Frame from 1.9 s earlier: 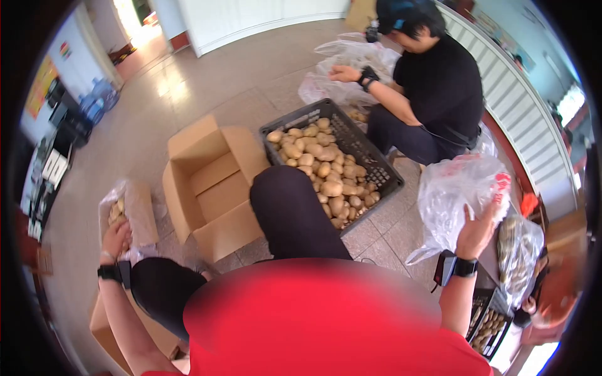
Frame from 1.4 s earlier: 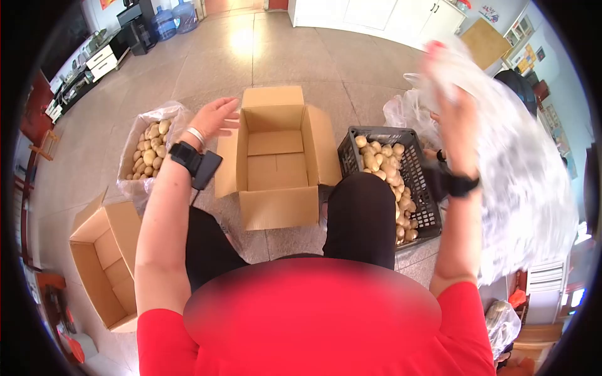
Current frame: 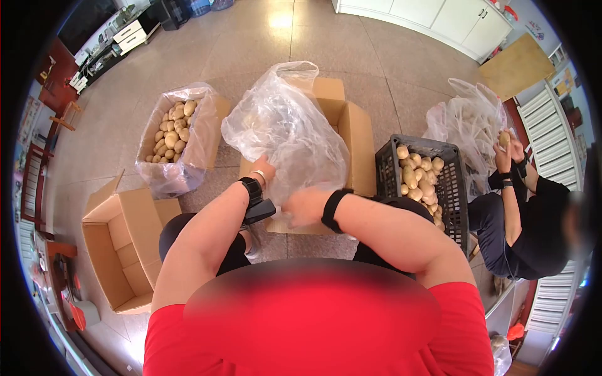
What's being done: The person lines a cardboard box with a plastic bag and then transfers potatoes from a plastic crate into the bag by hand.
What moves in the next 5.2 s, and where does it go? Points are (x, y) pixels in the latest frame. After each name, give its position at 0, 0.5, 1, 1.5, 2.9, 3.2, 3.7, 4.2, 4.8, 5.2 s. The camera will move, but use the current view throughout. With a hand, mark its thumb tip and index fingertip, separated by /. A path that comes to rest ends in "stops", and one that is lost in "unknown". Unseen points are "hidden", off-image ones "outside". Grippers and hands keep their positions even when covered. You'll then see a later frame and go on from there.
translucent plastic bag with red print: (287, 136) (287, 152) (298, 114) (300, 123) (326, 138) (327, 132) (314, 140) (308, 144) (308, 131) (319, 134)
left hand: (272, 168)/(263, 153) (279, 170)/(289, 159) (251, 137)/(265, 120) (280, 174)/(277, 166) (298, 150)/(296, 140) (283, 117)/(278, 130) (268, 154)/(272, 151) (246, 118)/(240, 112) (293, 185)/(292, 175) (310, 157)/(308, 154)
right hand: (293, 218)/(290, 209) (327, 152)/(341, 143) (369, 91)/(366, 88) (335, 152)/(331, 149) (318, 173)/(314, 173) (314, 175)/(311, 167) (326, 129)/(325, 121) (338, 155)/(339, 151) (350, 118)/(343, 119) (329, 174)/(340, 168)

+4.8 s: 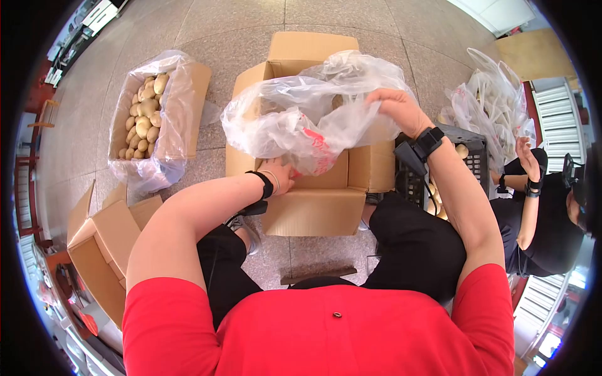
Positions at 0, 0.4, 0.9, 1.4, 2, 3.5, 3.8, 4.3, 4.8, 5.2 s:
translucent plastic bag with red print: (315, 113) (332, 120) (326, 138) (320, 124) (312, 130) (314, 151) (315, 154) (321, 150) (324, 146) (308, 127)
open brown cardboard box: (312, 136) (312, 136) (312, 136) (312, 136) (312, 136) (310, 140) (310, 142) (312, 136) (315, 134) (292, 118)
left hand: (295, 179)/(293, 165) (320, 157)/(317, 151) (267, 179)/(269, 175) (270, 170)/(274, 168) (245, 133)/(244, 86) (244, 169)/(235, 163) (262, 178)/(248, 191) (273, 175)/(267, 180) (275, 179)/(275, 180) (282, 182)/(286, 185)
right hand: (379, 103)/(368, 101) (345, 176)/(357, 162) (364, 172)/(348, 155) (325, 191)/(309, 159) (370, 94)/(367, 103) (363, 207)/(372, 205) (362, 195)/(370, 183) (371, 183)/(372, 180) (358, 187)/(373, 186) (364, 148)/(368, 147)

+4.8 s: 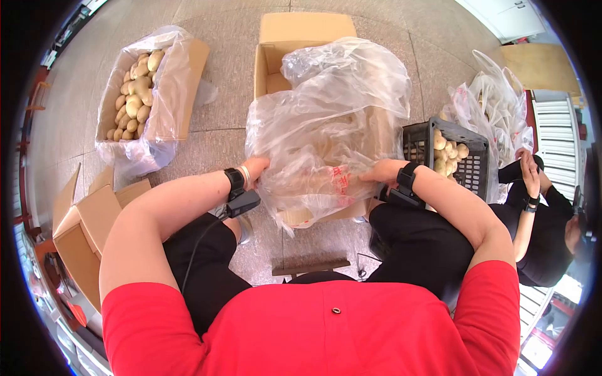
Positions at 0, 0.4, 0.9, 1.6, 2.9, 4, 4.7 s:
translucent plastic bag with red print: (327, 133) (311, 113) (315, 104) (314, 108) (354, 17) (344, 16) (307, 64)
open brown cardboard box: (315, 120) (292, 102) (295, 99) (295, 101) (310, 10) outside (244, 15)
left hand: (272, 166)/(272, 166) (280, 169)/(283, 173) (281, 168)/(282, 181) (284, 167)/(286, 180) (263, 117)/(253, 126) (126, 136)/(135, 138) unknown
right hand: (361, 179)/(376, 179) (369, 139)/(372, 138) (402, 125)/(400, 126) (347, 148)/(358, 158) (401, 96)/(395, 92) (440, 133)/(429, 113) (437, 159)/(426, 142)

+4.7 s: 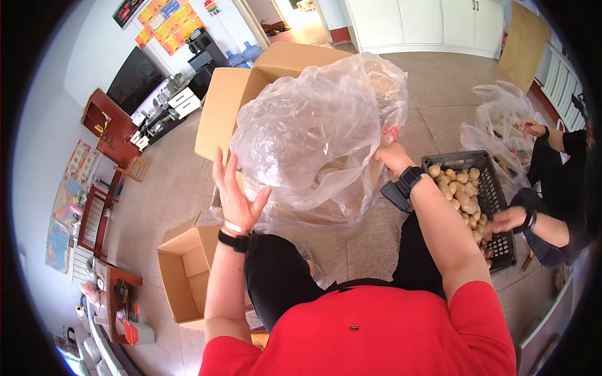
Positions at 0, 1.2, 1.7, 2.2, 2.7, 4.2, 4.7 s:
translucent plastic bag with red print: (318, 141) (319, 162) (297, 164) (302, 178) (309, 178) (313, 181) (295, 182)
open brown cardboard box: (301, 132) (296, 159) (297, 164) (304, 179) (309, 176) (313, 179) (308, 187)
left hand: (269, 184)/(232, 154) (318, 163)/(316, 135) (189, 153)/(202, 150) (208, 178)/(193, 173) (258, 160)/(248, 141) (246, 208)/(247, 187) (224, 204)/(222, 188)
right hand: (374, 155)/(377, 155) (364, 168)/(369, 171) (378, 161)/(382, 161) (379, 166)/(382, 164) (378, 168)/(384, 167) (380, 168)/(381, 164) (378, 171)/(373, 165)

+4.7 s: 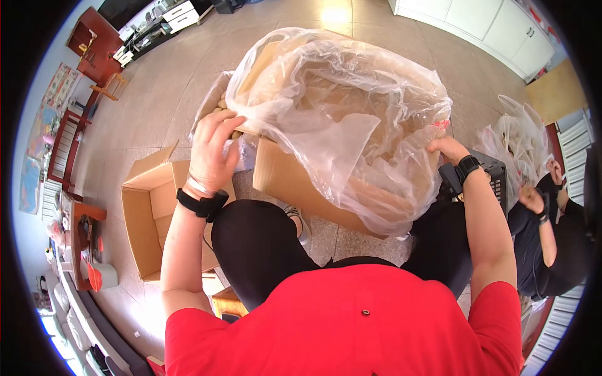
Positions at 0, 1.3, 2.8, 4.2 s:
translucent plastic bag with red print: (343, 132) (345, 116) (342, 125) (352, 119)
open brown cardboard box: (339, 136) (345, 116) (339, 112) (350, 118)
left hand: (235, 142)/(241, 118) (265, 175)/(274, 172) (201, 133)/(199, 131) (253, 39)/(246, 41)
right hand: (430, 148)/(421, 137) (422, 147)/(419, 140) (423, 149)/(420, 145) (418, 151)/(421, 149)

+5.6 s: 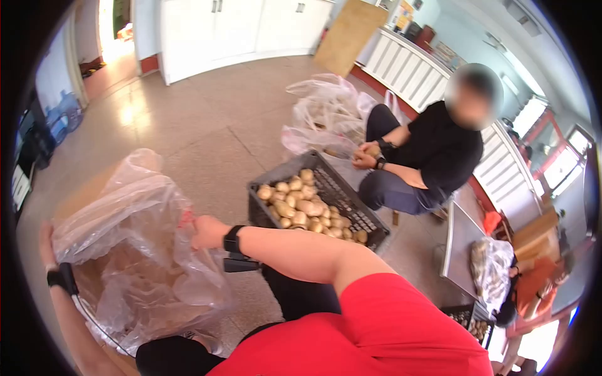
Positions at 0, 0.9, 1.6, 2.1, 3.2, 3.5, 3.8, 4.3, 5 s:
translucent plastic bag with red print: (141, 258) (147, 264) (149, 264) (165, 267) (173, 256) (171, 256) (164, 263) (163, 266) (170, 275)
open brown cardboard box: (136, 258) (141, 264) (143, 264) (162, 262) (174, 258) (173, 257) (171, 260) (163, 266) (170, 275)
left hand: (47, 234)/(48, 225) (98, 317)/(83, 302) (99, 302)/(95, 288) (93, 282)/(90, 268) (104, 276)/(100, 267) (104, 275)/(94, 253) (102, 270)/(83, 239) (100, 271)/(87, 243) (100, 272)/(98, 256)
right hand: (196, 246)/(195, 235) (201, 252)/(206, 244) (205, 262)/(208, 252) (254, 281)/(256, 263) (210, 142)/(217, 139) (209, 150)/(210, 149) (99, 179)/(112, 165) (109, 147)/(111, 141) (168, 203)/(173, 192)

